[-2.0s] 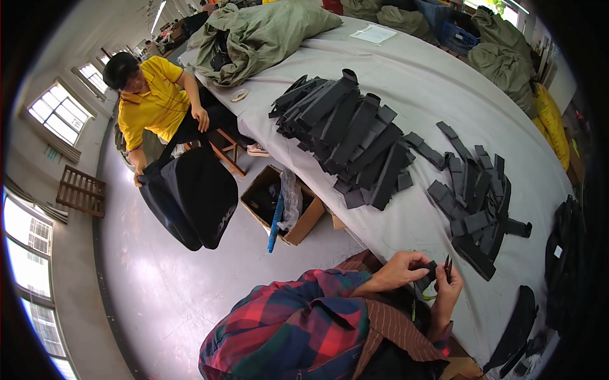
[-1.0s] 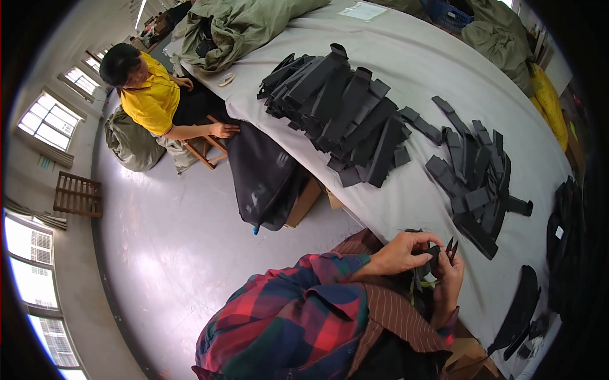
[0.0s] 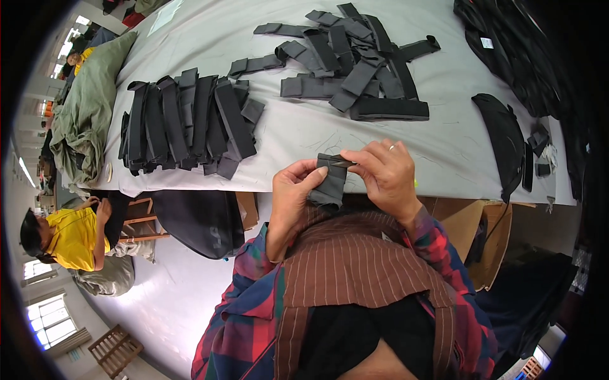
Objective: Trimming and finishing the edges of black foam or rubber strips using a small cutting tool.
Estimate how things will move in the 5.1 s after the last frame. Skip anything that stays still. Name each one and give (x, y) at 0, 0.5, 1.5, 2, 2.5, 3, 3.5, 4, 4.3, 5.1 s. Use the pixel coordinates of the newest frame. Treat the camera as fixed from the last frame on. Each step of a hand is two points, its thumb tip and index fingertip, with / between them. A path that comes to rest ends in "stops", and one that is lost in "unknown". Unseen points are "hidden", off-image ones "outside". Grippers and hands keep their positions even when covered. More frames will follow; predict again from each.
dark gray sewn fabric strap: (329, 180) (330, 182) (340, 172) (340, 172) (334, 174) (340, 172) (345, 173) (346, 177) (341, 165) (339, 162)
thread snips with neon green ribbon: (350, 164) (349, 163) (366, 157) (377, 177) (368, 184) (382, 163) (374, 153) (374, 156) (391, 159) (389, 171)
left hand: (324, 169)/(326, 162) (325, 170)/(327, 163) (332, 170)/(331, 161) (338, 175)/(328, 149) (329, 168)/(334, 154) (333, 159)/(335, 148) (337, 161)/(342, 152) (338, 164)/(343, 159) (337, 173)/(331, 158) (335, 175)/(327, 169)
right hand: (353, 167)/(348, 154) (350, 166)/(343, 155) (361, 157)/(345, 154) (354, 175)/(352, 169) (363, 181)/(347, 166) (370, 168)/(366, 151) (372, 158)/(368, 143) (375, 157)/(369, 148) (381, 164)/(383, 153) (369, 174)/(368, 163)

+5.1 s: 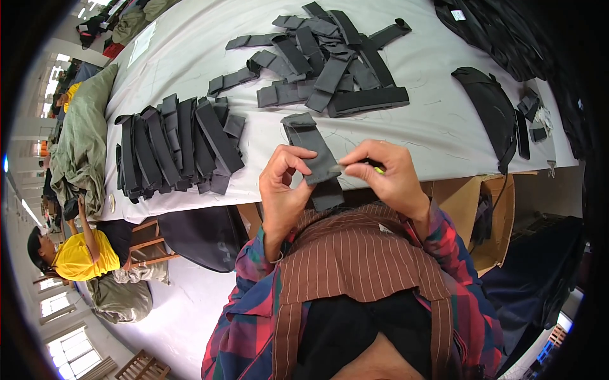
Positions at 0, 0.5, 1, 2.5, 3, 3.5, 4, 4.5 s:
dark gray sewn fabric strap: (318, 163) (315, 164) (325, 147) (330, 138) (335, 139) (320, 136) (311, 138) (284, 147)
thread snips with neon green ribbon: (367, 164) (341, 189) (338, 194) (351, 153) (343, 155) (361, 156) (352, 156) (353, 159)
left hand: (317, 177)/(307, 173) (313, 165)/(296, 158) (308, 163)/(315, 150) (329, 172)/(324, 154) (335, 174)/(330, 156) (311, 170)/(318, 147) (325, 184)/(324, 152) (317, 172)/(309, 158)
right hand: (348, 170)/(346, 161) (338, 185)/(334, 181) (349, 187)/(332, 185) (347, 158)/(348, 147) (341, 157)/(342, 148) (350, 162)/(352, 147) (350, 158)/(347, 151) (343, 172)/(344, 146)

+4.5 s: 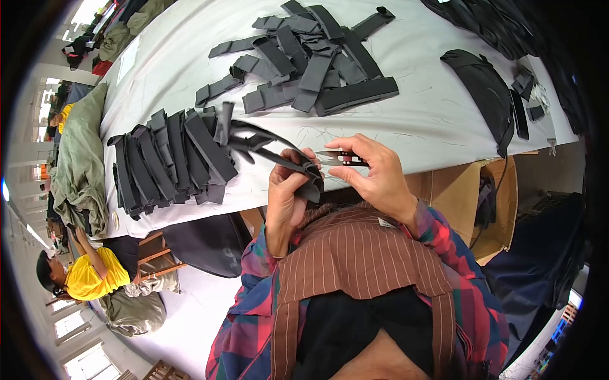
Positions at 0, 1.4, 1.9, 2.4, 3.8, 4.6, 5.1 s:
dark gray sewn fabric strap: (273, 152) (341, 132) (331, 151) (321, 147) (333, 147) stops
thread snips with neon green ribbon: (344, 159) (369, 135) (349, 143) (352, 152) (366, 160) stops
left hand: (309, 174)/(299, 161) (316, 171)/(310, 138) (345, 167)/(333, 145) (329, 152)/(321, 141) (341, 158)/(333, 144) stops
right hand: (334, 173)/(332, 146) (342, 140)/(339, 135) (335, 143)/(330, 150) (340, 151)/(334, 149) (367, 163)/(364, 154) stops

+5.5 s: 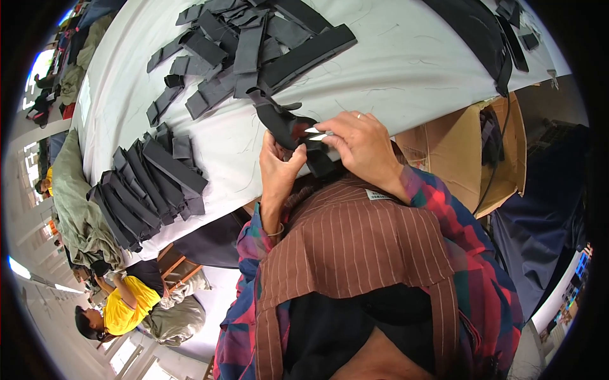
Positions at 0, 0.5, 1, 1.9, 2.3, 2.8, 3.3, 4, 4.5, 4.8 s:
dark gray sewn fabric strap: (290, 131) (292, 136) (288, 134) (287, 135) (283, 136) (276, 135) (290, 151) (273, 153) (280, 152) (282, 151)
thread snips with neon green ribbon: (324, 134) (318, 141) (315, 137) (314, 137) (318, 139) (306, 150) (308, 144) (341, 130) (311, 103) (321, 98)
left hand: (305, 145)/(293, 124) (300, 152)/(287, 124) (303, 152)/(288, 124) (304, 152)/(291, 127) (296, 151)/(286, 128) (296, 155)/(282, 129) (289, 165)/(284, 136) (271, 162)/(261, 133) (286, 165)/(272, 139) (289, 165)/(276, 140)
right hand: (327, 139)/(325, 131) (323, 144)/(317, 137) (319, 145)/(313, 137) (315, 144)/(320, 144) (321, 143)/(314, 132) (314, 144)/(295, 133) (310, 147)/(300, 144) (320, 137)/(322, 133) (304, 111)/(298, 97) (307, 108)/(304, 91)

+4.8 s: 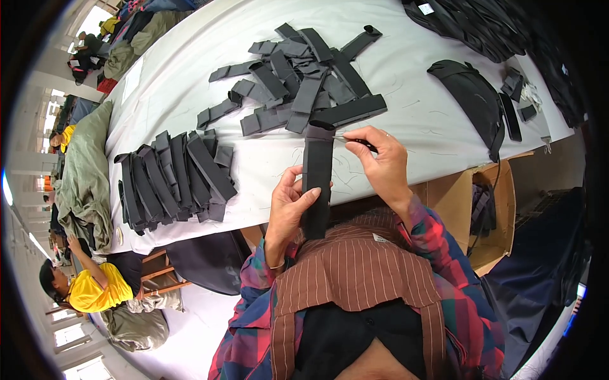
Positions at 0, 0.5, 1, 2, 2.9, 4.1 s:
dark gray sewn fabric strap: (317, 179) (303, 169) (299, 160) (298, 170) (304, 163) (317, 177)
thread snips with neon green ribbon: (359, 142) (342, 180) (347, 188) (351, 174) (333, 199) (349, 179)
left hand: (320, 190)/(314, 169) (304, 183)/(313, 178) (298, 179)/(296, 168) (292, 170)/(285, 147) (312, 165)/(297, 155) (316, 173)/(311, 160)
right hand: (347, 147)/(348, 134) (345, 187)/(334, 177) (347, 183)/(335, 176) (334, 180)/(330, 159) (325, 202)/(321, 187) (352, 179)/(347, 173)

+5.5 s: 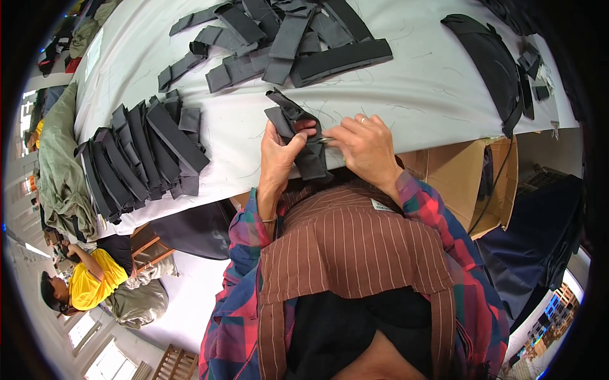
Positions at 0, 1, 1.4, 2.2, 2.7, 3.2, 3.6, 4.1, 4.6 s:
dark gray sewn fabric strap: (303, 138) (293, 143) (259, 165) (225, 158) (231, 152) (266, 149) stops
thread snips with neon green ribbon: (330, 140) (346, 112) (353, 101) (313, 141) (300, 146) (287, 140) (287, 139) (290, 142) hidden
left hand: (306, 133)/(299, 116) (287, 140)/(282, 126) (245, 181)/(253, 151) (226, 164)/(212, 136) (227, 154)/(222, 133) (264, 144)/(258, 127) (265, 145)/(258, 128) (267, 144)/(260, 128) (260, 146)/(255, 130)
right hand: (335, 142)/(331, 136) (340, 135)/(324, 119) (346, 113)/(346, 86) (305, 152)/(293, 141) (295, 158)/(285, 141) (285, 147)/(276, 138) (288, 145)/(279, 139) (298, 151)/(276, 145) (293, 145)/(276, 137)

